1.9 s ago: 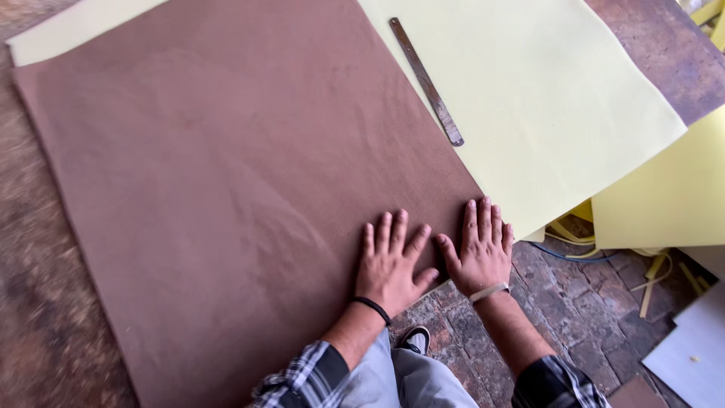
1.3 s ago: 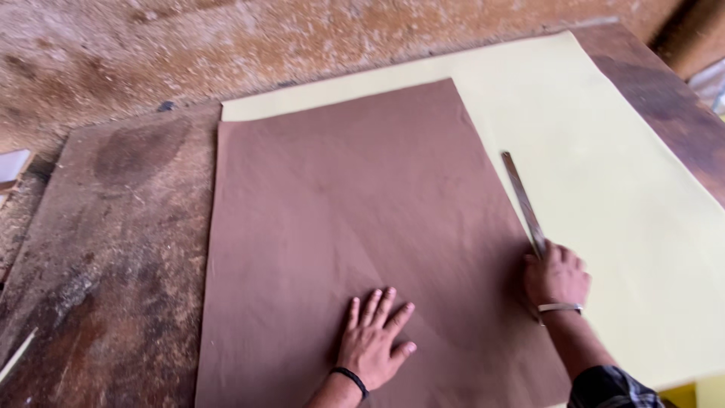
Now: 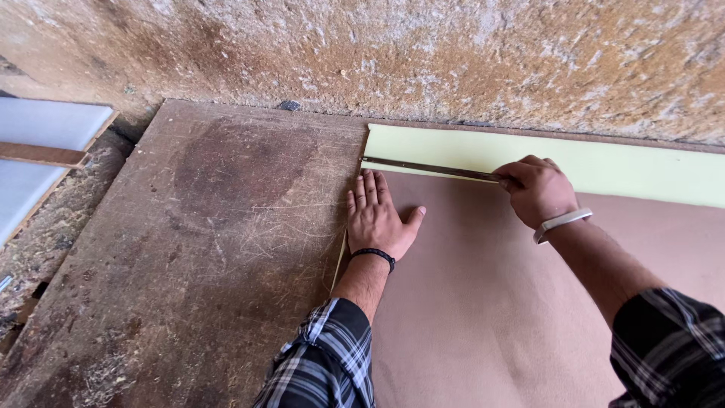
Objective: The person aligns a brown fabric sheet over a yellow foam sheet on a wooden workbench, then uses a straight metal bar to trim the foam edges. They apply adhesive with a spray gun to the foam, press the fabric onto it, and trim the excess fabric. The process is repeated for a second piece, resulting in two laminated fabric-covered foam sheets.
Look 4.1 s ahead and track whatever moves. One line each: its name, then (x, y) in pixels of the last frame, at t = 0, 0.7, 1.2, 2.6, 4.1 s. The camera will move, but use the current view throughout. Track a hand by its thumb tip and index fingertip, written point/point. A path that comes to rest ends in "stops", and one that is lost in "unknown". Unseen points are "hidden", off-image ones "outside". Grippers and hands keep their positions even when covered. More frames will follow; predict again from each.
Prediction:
flat metal blade: (442, 170) (430, 172) (502, 183) outside outside
left hand: (421, 208)/(373, 169) (412, 207)/(367, 169) (407, 208)/(364, 172) (686, 295)/(639, 234) (684, 294)/(643, 235)
right hand: (502, 181)/(500, 176) (486, 176)/(475, 169) (572, 193)/(558, 183) outside outside

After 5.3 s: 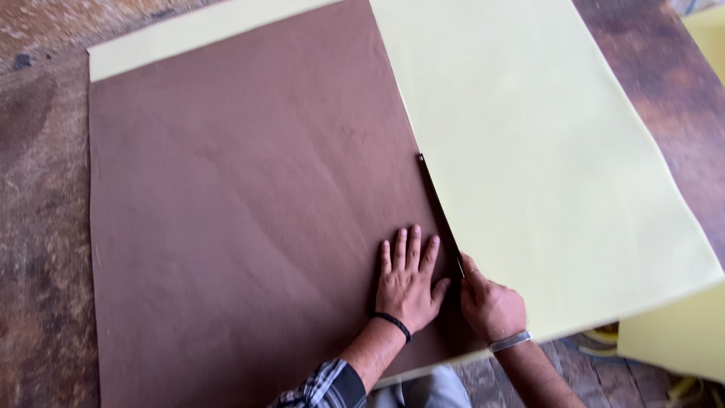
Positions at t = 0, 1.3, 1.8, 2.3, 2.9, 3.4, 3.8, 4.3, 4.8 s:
flat metal blade: (442, 215) (464, 221) (399, 114) outside outside outside (630, 80) outside outside
L-shaped yellow foam piece: (538, 170) (538, 170) (538, 170) (471, 25) (467, 60) (510, 117) (526, 164) (701, 282) outside
left hand: (446, 281)/(431, 235) (403, 239)/(389, 212) (361, 147)/(333, 126) (362, 166)/(334, 145) (361, 160)/(331, 135) (362, 154)/(335, 131) (363, 153)/(334, 128) (434, 287)/(421, 232) outside
right hand: (465, 281)/(463, 250) (474, 290)/(479, 249) (415, 131)/(422, 125) outside outside (582, 41)/(588, 47) (586, 130)/(596, 139) outside outside

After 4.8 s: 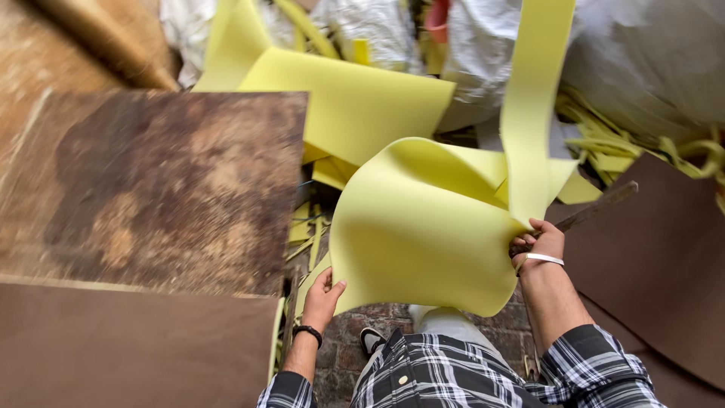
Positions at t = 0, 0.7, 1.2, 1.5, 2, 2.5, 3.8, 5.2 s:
brown fabric sheet with dark backing: (130, 357) (130, 357) (130, 357) (130, 357) (130, 357) (135, 399) (142, 312) (147, 351)
flat metal blade: (589, 210) outside (657, 140) (407, 188) (248, 284) (150, 288) (188, 249) (174, 346)
rectangular yellow foam sheet: hidden hidden hidden hidden (66, 296) (234, 406) (210, 375) outside
L-shaped yellow foam piece: (442, 221) (674, 196) (626, 72) (626, 72) hidden hidden hidden hidden
left hand: (346, 277)/(340, 264) (463, 274)/(447, 262) (423, 320)/(407, 316) (374, 365)/(361, 364) outside (229, 407)/(249, 393) outside outside
right hand: (535, 220)/(539, 228) outside (605, 159)/(607, 161) (433, 224)/(423, 221) (299, 294)/(295, 292) (197, 283)/(194, 271) (227, 281)/(229, 284) (221, 348)/(211, 331)

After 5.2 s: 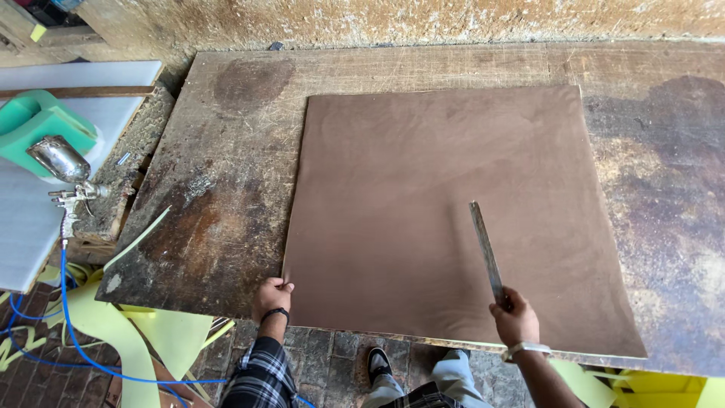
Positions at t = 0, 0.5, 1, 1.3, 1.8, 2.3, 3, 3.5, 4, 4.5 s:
brown fabric sheet with dark backing: (453, 204) (475, 205) (521, 211) (499, 202) stops
flat metal blade: (488, 255) (537, 228) (555, 297) hidden hidden hidden hidden hidden hidden hidden
metal spray gun: (70, 185) (70, 185) (70, 185) (70, 185) (70, 185) (70, 185) (70, 185) (89, 183) (138, 179) (310, 170)
blue air hose: (82, 354) (82, 354) (82, 354) (82, 354) (82, 354) (82, 354) (82, 354) (82, 354) (2, 315) (121, 330)
left hand: (293, 282)/(284, 278) (440, 252)/(435, 254) (512, 283)/(504, 275) (443, 295)/(440, 288) (365, 289)/(362, 285) (283, 305)/(290, 295) (132, 248)/(128, 237) (111, 212)/(105, 213) (154, 232)/(150, 222) (291, 264)/(288, 233)
right hand: (491, 303)/(502, 287) (539, 269)/(547, 256) (567, 253)/(572, 249) (517, 247)/(533, 224) (382, 255)/(359, 245) (286, 265)/(282, 256) (200, 209)/(199, 204) (195, 227)/(196, 222) (188, 231)/(199, 224) (297, 203)/(318, 181)

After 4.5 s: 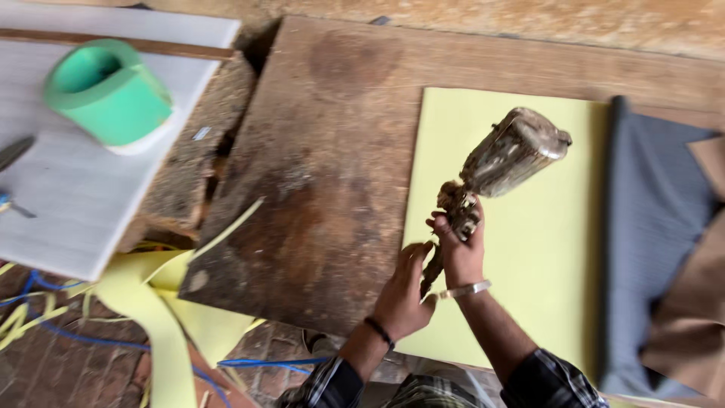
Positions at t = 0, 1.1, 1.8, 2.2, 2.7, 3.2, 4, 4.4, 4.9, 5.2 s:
metal spray gun: (476, 187) (666, 131) (555, 58) (510, 149) (496, 275) (643, 229) (617, 172) (644, 170) (680, 84) (680, 120)
blue air hose: (266, 364) (533, 337) (494, 284) (516, 345) outside (628, 407) (610, 350) (653, 346) (621, 298) (653, 321)
left hand: (432, 290)/(427, 253) (506, 355)/(487, 367) (466, 347)/(455, 349) (461, 407)/(439, 398) outside (521, 400)/(505, 385) (527, 388)/(510, 378) (549, 369)/(532, 359) (541, 350)/(525, 347) (557, 351)/(539, 344)
right hand: (443, 220)/(466, 197) (631, 160)/(632, 163) (529, 90)/(529, 92) (500, 184)/(498, 184) (504, 304)/(492, 289) (631, 269)/(623, 258) (596, 206)/(589, 195) (631, 205)/(625, 200) (646, 127)/(643, 109) (651, 159)/(648, 151)

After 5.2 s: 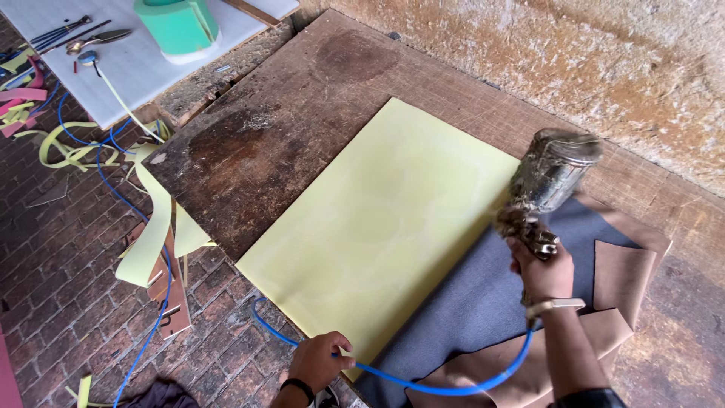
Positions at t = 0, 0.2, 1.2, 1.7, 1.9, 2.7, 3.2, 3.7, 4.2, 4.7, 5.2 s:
metal spray gun: (535, 207) (525, 188) (313, 155) (212, 68) (205, 75) (181, 78) stops
blue air hose: (447, 391) (436, 378) (219, 295) (152, 190) (135, 161) (87, 152) stops
left hand: (351, 363)/(345, 351) (339, 357)/(332, 345) (161, 266)/(155, 257) (75, 198)/(67, 186) (100, 192)/(99, 186) (153, 160)/(164, 161) (151, 265)/(167, 266) outside outside/(451, 371) outside/(448, 393) (423, 385)/(425, 378)
right hand: (514, 239)/(522, 234) (501, 220)/(505, 213) (316, 183)/(326, 175) (209, 99)/(232, 81) (200, 102)/(224, 89) (181, 133)/(217, 124) (174, 263)/(224, 265) outside outside (534, 319)/(547, 309) (566, 281)/(607, 276)

